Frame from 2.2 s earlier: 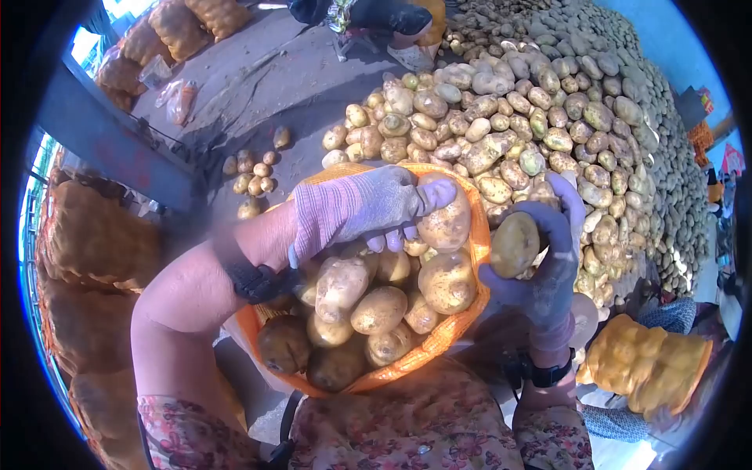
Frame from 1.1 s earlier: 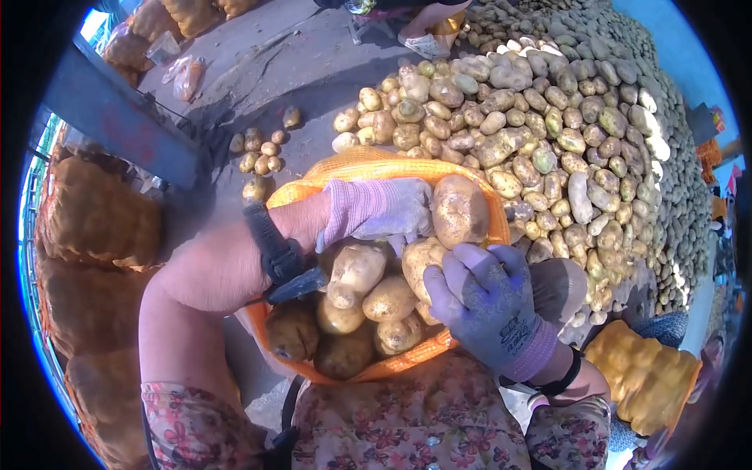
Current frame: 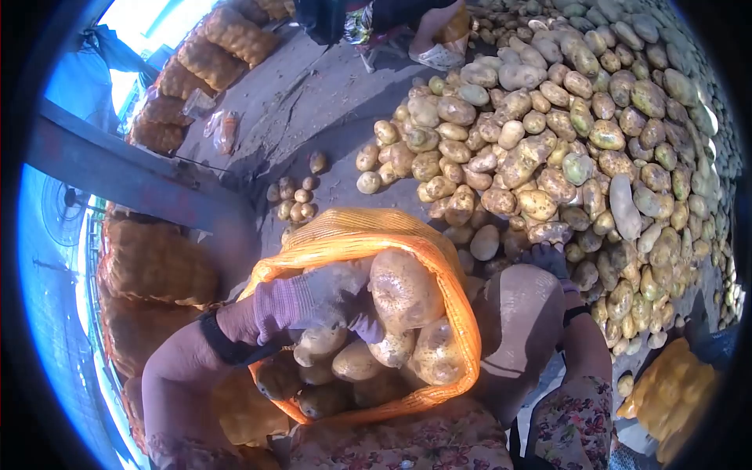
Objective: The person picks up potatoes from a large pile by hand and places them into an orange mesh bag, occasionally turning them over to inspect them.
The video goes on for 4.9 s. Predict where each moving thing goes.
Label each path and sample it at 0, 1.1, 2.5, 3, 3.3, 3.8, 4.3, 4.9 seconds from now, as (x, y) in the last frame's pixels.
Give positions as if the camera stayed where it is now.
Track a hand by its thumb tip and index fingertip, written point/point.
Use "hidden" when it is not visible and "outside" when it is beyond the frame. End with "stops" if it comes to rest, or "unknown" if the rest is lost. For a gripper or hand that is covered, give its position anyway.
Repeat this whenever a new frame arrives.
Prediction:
orange mesh bag: (364, 317) (345, 331) (381, 295) (363, 307) (356, 308) (365, 304) (377, 312) (376, 300)
large pale round potato: hidden hidden hidden (520, 210) (366, 329) (353, 263) hidden hidden
large long yellow potato with dirt patches: (525, 161) (525, 161) (525, 161) (525, 161) (525, 161) (525, 161) (525, 161) (537, 150)
left hand: (398, 334)/(423, 277) (342, 258)/(370, 257) (387, 202)/(407, 205) (393, 225)/(391, 240) (373, 232)/(374, 248) (367, 218)/(387, 229) (366, 294)/(360, 221) (375, 291)/(379, 214)
right hand: (525, 262)/(526, 254) (347, 245)/(354, 225) (476, 245)/(479, 231) (526, 217)/(522, 196) (367, 382)/(338, 250) (345, 293)/(349, 258) (592, 233)/(595, 207) (516, 171)/(506, 158)

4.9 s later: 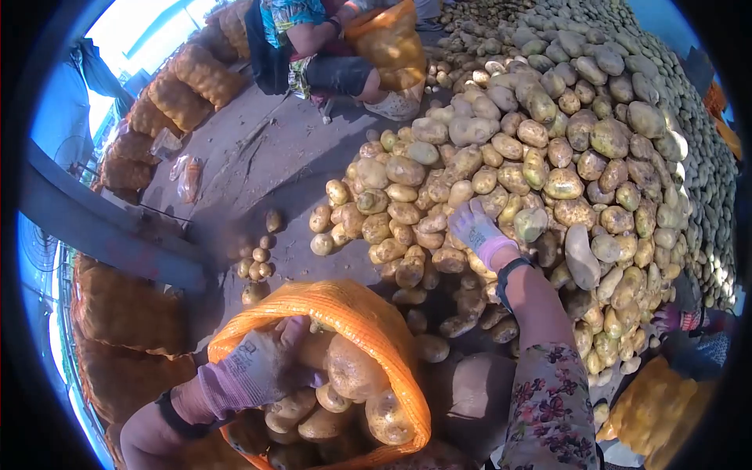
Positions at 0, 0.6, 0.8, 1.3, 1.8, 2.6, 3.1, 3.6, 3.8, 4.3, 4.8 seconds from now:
orange mesh bag: (323, 376) (322, 381) (318, 394) (317, 397) (317, 397) (317, 397) (317, 397) (312, 390) (312, 391) (272, 437) (318, 392)
large long yellow potato with dirt patches: (488, 209) (492, 245) (463, 310) (262, 324) (202, 295) (248, 266) (266, 256) stops
long pale curved potato: (580, 256) (580, 256) (580, 256) (580, 256) (580, 256) (580, 256) (580, 256) (570, 256) (552, 280) (175, 439) (202, 447)
left hand: (317, 376)/(312, 312) (318, 376)/(307, 317) (311, 389)/(302, 334) (174, 415)/(235, 388) (148, 335)/(166, 312) (210, 287)/(227, 286) (198, 376)/(200, 335) (260, 347)/(253, 305) (261, 334)/(260, 311) outside/(232, 391) (212, 423)/(253, 412)
right hand: (466, 230)/(457, 218) (523, 241)/(504, 204) (473, 276)/(439, 209) (126, 334)/(168, 300) (297, 239)/(331, 187) (487, 308)/(510, 281) (569, 292)/(585, 272) (563, 265)/(580, 248) (579, 274)/(565, 268) (232, 434)/(239, 354) (275, 316)/(266, 291)

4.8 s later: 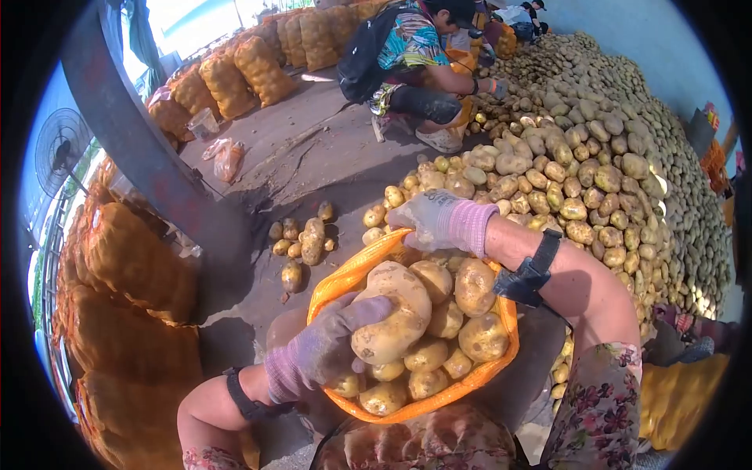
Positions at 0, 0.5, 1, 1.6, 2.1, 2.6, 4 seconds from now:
orange mesh bag: (411, 327) (415, 317) (425, 304) (414, 314) (412, 302) (411, 298) (423, 318)
long pale curved potato: (394, 311) (416, 246) (425, 223) (417, 229) (429, 216) (408, 203) (396, 206)
left hand: (390, 297)/(414, 297) (408, 225)/(426, 235) (422, 192)/(428, 209) (422, 206)/(434, 213) (410, 177)/(425, 194) (424, 210)/(424, 206) (412, 231)/(399, 181)
right hand: (408, 242)/(397, 226) (408, 212)/(398, 197) (406, 185)/(397, 182) (411, 190)/(402, 180) (399, 138)/(392, 111) (437, 212)/(434, 186) (418, 230)/(395, 180)

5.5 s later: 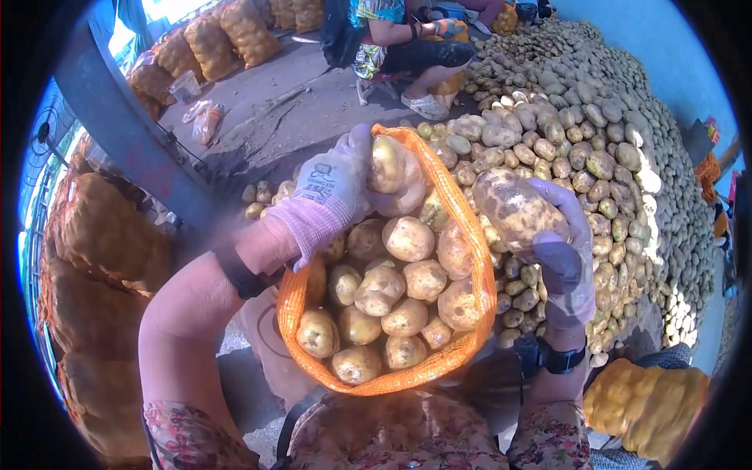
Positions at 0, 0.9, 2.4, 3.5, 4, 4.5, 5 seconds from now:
orange mesh bag: (385, 264) (409, 273) (411, 279) (382, 267) (377, 287) (368, 273) (392, 284)
mottled brown potato: (519, 211) (399, 212) stops
oblong speckled golden potato: hidden hidden hidden (543, 210) (341, 153) (329, 205) (342, 188)
left hand: (382, 198)/(364, 133) (387, 223)/(372, 140) (384, 260)/(383, 139) (377, 252)/(358, 136) (340, 213)/(344, 197) (314, 182)/(320, 178) (332, 199)/(326, 174)
right hand: (539, 240)/(532, 183) (498, 186)/(499, 171) (469, 224)/(459, 206) (560, 225)/(567, 192) (342, 186)/(344, 125) (332, 239)/(339, 190) (370, 175)/(381, 115)

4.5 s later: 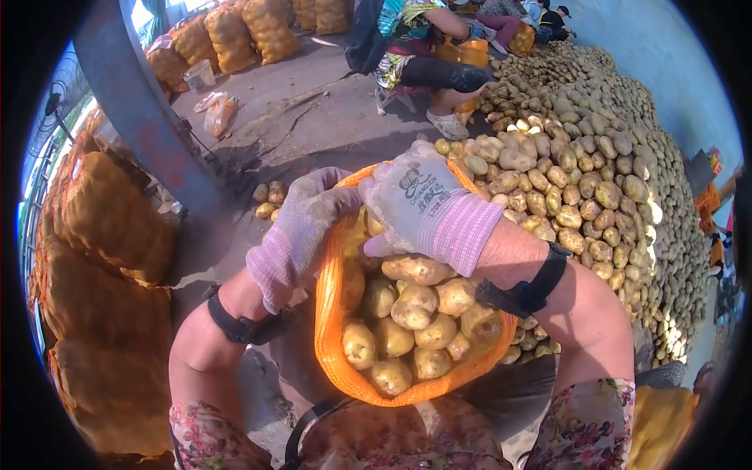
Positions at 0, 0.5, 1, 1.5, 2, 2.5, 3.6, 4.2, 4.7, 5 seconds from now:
orange mesh bag: (414, 288) (428, 299) (425, 275) (421, 277) (404, 284) (404, 292) (424, 276) (416, 275) (403, 277) (411, 285)
oblong speckled golden potato: (374, 217) (382, 195) stops
large oblong tan potato: hidden hidden hidden (537, 259) (388, 258) (368, 248) (361, 225) (353, 227) (342, 221) (326, 207)
pale oblong potato: hidden hidden hidden hidden hidden hidden hidden (490, 234) (389, 246) (390, 243)
left hand: (369, 195)/(369, 190) (385, 213)/(376, 187) (377, 216)/(365, 196) (399, 200)/(372, 176) (399, 195)/(379, 180) (339, 257)/(340, 235) (342, 241)/(341, 208) (348, 225)/(337, 206) (342, 220)/(324, 201) (326, 219)/(321, 201)
right hand: (375, 252)/(384, 204) (437, 197)/(447, 139) (448, 334)/(450, 323) (531, 266)/(542, 246) (393, 299)/(397, 216) (375, 294)/(368, 203) (556, 274)/(564, 267) (489, 259)/(491, 210) (388, 262)/(380, 227) (379, 251)/(375, 229)

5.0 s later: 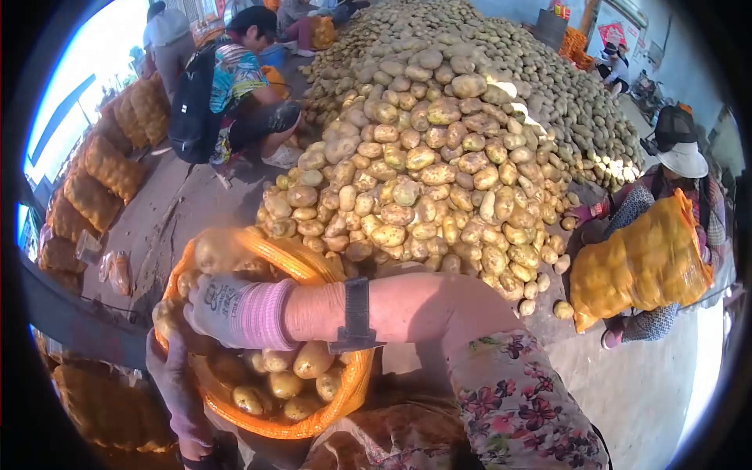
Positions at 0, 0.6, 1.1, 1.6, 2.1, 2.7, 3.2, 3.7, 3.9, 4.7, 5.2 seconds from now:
orange mesh bag: (273, 333) (273, 320) (246, 324) (246, 343) (267, 331) (255, 315) (253, 332) (273, 335) (276, 325) (250, 348) (247, 346)
smooth oblong yellow potato: hidden hidden hidden hidden hidden hidden (283, 290) (275, 311) (275, 311) hidden hidden
large thick brown potato: hidden hidden hidden hidden hidden hidden hidden hidden hidden (204, 361) (186, 372)
left hand: (173, 329)/(172, 316) (173, 320)/(177, 309) (177, 325)/(171, 319) (178, 323)/(174, 313) (225, 357)/(158, 317) (224, 355)/(157, 317) (224, 363)/(162, 317) (220, 364)/(161, 327) (226, 350)/(164, 319) (218, 378)/(195, 356) (215, 384)/(171, 361)
right hand: (222, 327)/(209, 313) (376, 175)/(377, 158) (418, 201)/(421, 186) (240, 365)/(213, 346) (235, 348)/(213, 321) (444, 228)/(448, 216) (281, 303)/(263, 255) (359, 234)/(367, 201) (474, 216)/(491, 220) (227, 378)/(182, 329) (199, 371)/(175, 352)

